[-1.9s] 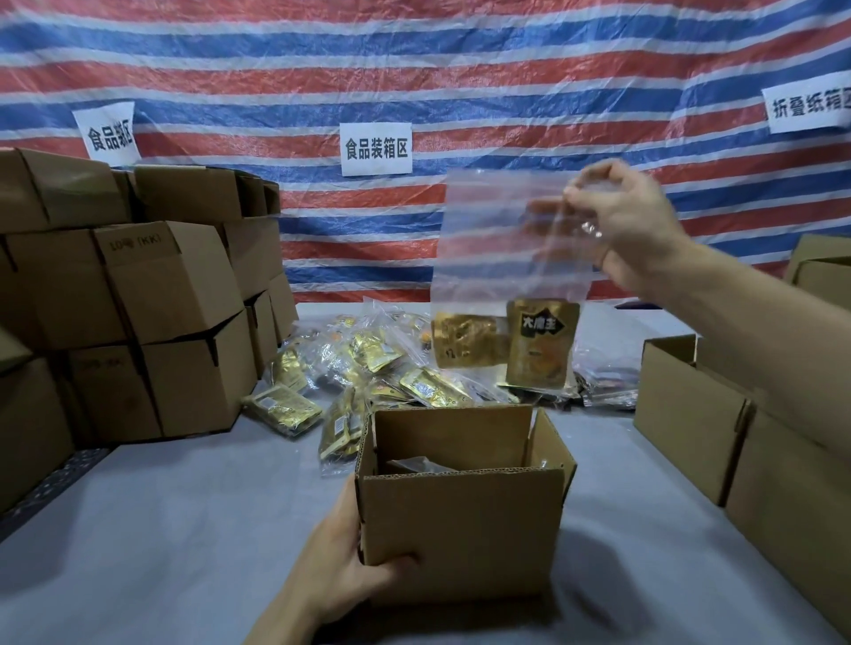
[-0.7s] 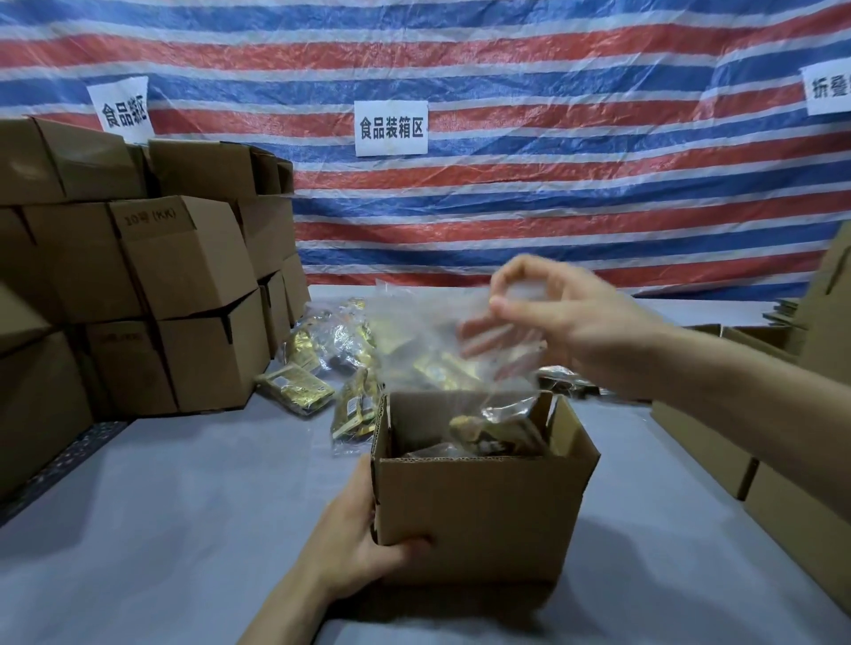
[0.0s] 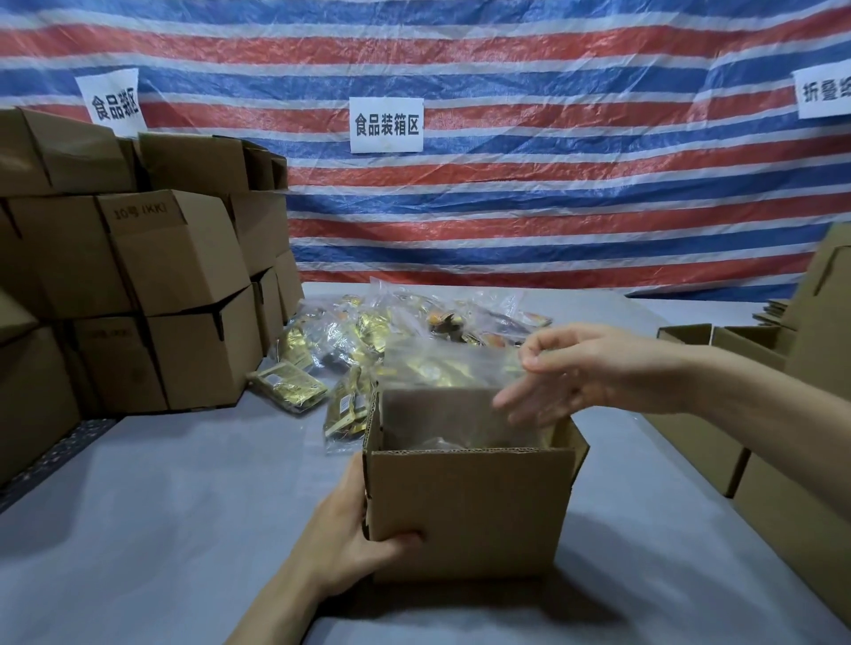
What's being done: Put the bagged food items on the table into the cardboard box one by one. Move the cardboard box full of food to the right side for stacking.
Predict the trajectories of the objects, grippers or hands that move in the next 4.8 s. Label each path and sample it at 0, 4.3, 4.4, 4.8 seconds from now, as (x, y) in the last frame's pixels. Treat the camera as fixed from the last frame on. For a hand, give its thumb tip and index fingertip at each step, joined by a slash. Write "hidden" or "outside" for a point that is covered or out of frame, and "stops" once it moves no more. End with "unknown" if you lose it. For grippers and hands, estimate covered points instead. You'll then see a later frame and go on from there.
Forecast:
open brown cardboard box: (471, 492) (802, 203) (815, 210) (819, 242)
right hand: (516, 369)/(529, 379) outside outside outside

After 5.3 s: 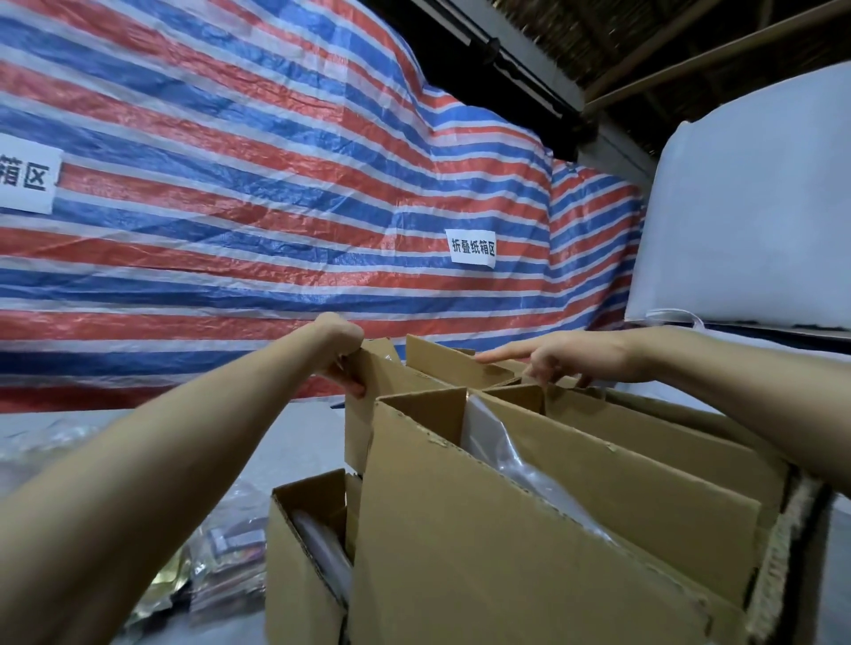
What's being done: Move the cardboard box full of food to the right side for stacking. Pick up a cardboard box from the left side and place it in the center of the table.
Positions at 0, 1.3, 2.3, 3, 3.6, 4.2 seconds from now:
open brown cardboard box: (412, 372) (397, 392) (380, 413) stops
left hand: (350, 348)/(352, 359) (388, 347)/(365, 351) outside unknown
right hand: (536, 383)/(473, 367) (533, 413)/(481, 389) (164, 274)/(6, 228) unknown

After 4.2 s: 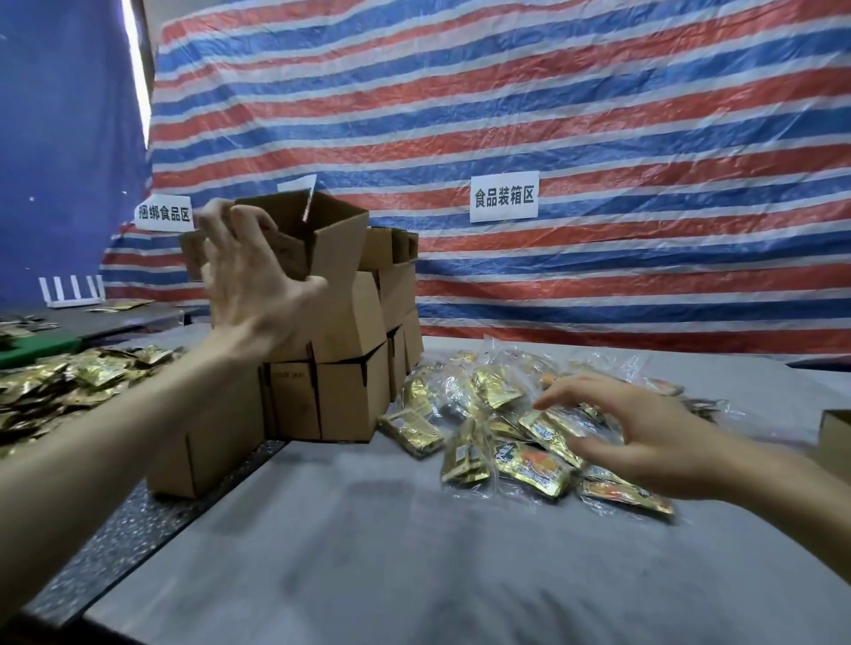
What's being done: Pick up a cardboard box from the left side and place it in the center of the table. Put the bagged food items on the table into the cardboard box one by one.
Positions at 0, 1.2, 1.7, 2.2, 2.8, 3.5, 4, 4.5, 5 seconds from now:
open brown cardboard box: (299, 273) hidden (520, 521) (571, 527) (605, 548) (617, 557) (635, 563) (631, 545) (632, 550)
clear bag of gold snack packets: (624, 495) (624, 495) (624, 495) (647, 502) (702, 556) (724, 574) (750, 527) (781, 471) (756, 347)
right hand: (566, 440)/(532, 407) (732, 485)/(710, 480) (650, 513)/(651, 510) (646, 517)/(668, 489) (711, 506)/(722, 518) (699, 520)/(700, 518) (692, 543)/(721, 563) (791, 465)/(737, 449) (728, 355)/(732, 350)

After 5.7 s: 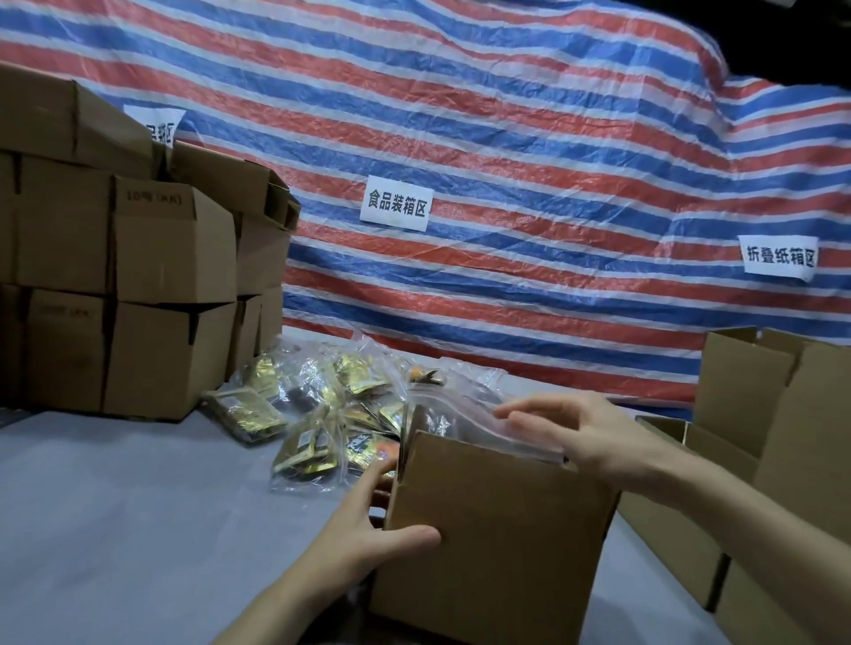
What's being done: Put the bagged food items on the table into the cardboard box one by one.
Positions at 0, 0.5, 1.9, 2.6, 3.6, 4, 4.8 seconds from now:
clear bag of gold snack packets: (485, 428) (493, 397) hidden hidden hidden hidden hidden
clear bag with bundled gold packets: (308, 450) (308, 450) (308, 450) (308, 450) (311, 409) (312, 392) (501, 313)
left hand: (439, 539)/(415, 461) (439, 538)/(414, 457) (444, 550)/(419, 462) (425, 510)/(415, 465) unknown
right hand: (504, 412)/(486, 422) (541, 358)/(527, 373) (476, 422)/(474, 477) (548, 537)/(541, 481) unknown

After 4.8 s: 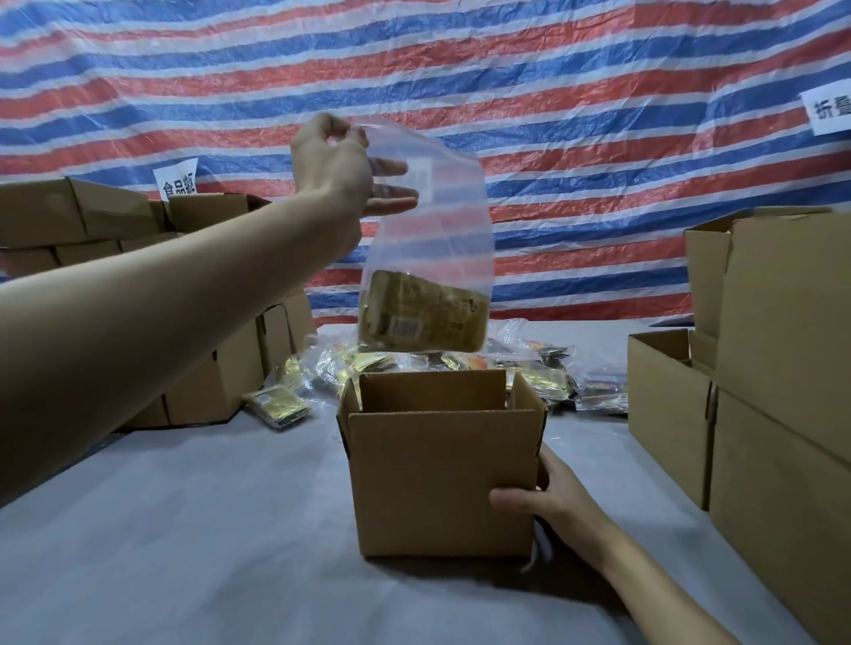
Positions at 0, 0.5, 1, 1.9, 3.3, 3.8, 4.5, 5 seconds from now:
open brown cardboard box: (444, 469) (438, 463) (437, 470) (436, 472) (429, 473) (429, 472) (481, 434) (532, 421)
clear bag with bundled gold packets: (425, 273) (450, 357) (453, 370) (468, 366) (476, 395) hidden hidden hidden
left hand: (358, 138)/(365, 143) (393, 311)/(398, 323) (405, 326)/(410, 338) (452, 345)/(458, 354) (440, 427)/(444, 440) (455, 390)/(435, 413) (452, 381)/(422, 352) (524, 429)/(470, 400)
right hand: (491, 504)/(489, 440) (491, 498)/(491, 436) (495, 508)/(487, 443) (494, 511)/(488, 443) (486, 514)/(481, 444) (485, 509)/(482, 440) (509, 473)/(536, 424) (526, 444)/(597, 417)

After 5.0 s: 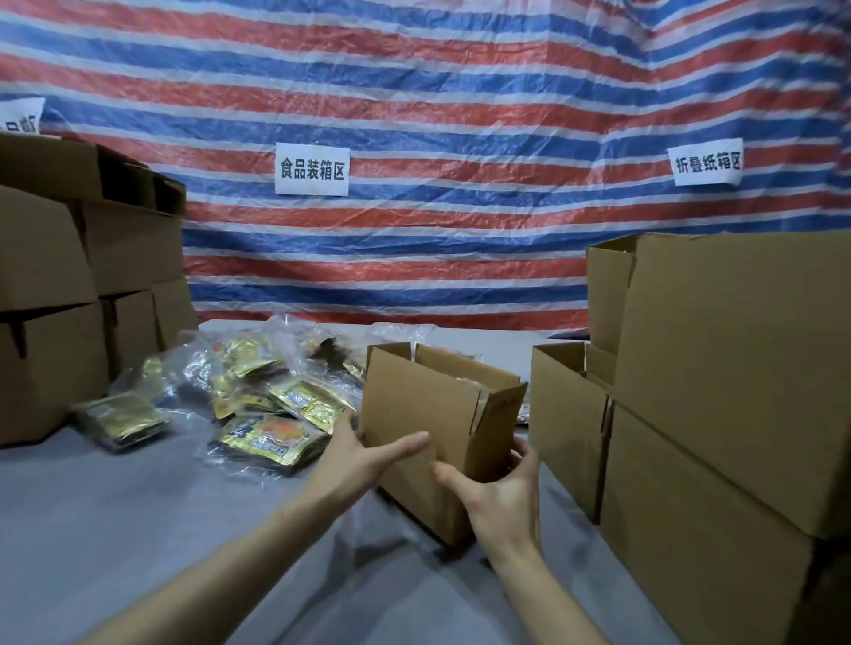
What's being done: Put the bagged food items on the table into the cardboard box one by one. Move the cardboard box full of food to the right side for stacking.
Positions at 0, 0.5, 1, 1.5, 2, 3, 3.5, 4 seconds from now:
open brown cardboard box: (436, 436) (446, 417) (487, 339) (558, 281) (566, 280) (573, 287) (587, 306) (589, 305)
left hand: (427, 446)/(370, 413) (401, 431)/(400, 403) (428, 344)/(438, 317) (511, 290)/(524, 285) (524, 297)/(541, 294) (531, 309)/(551, 302) (549, 312)/(571, 310) (550, 309)/(565, 313)
right hand: (428, 463)/(502, 431) (483, 433)/(500, 411) (521, 445)/(496, 453) (471, 462)/(459, 471) (474, 457)/(461, 467) (472, 457)/(457, 467) stops

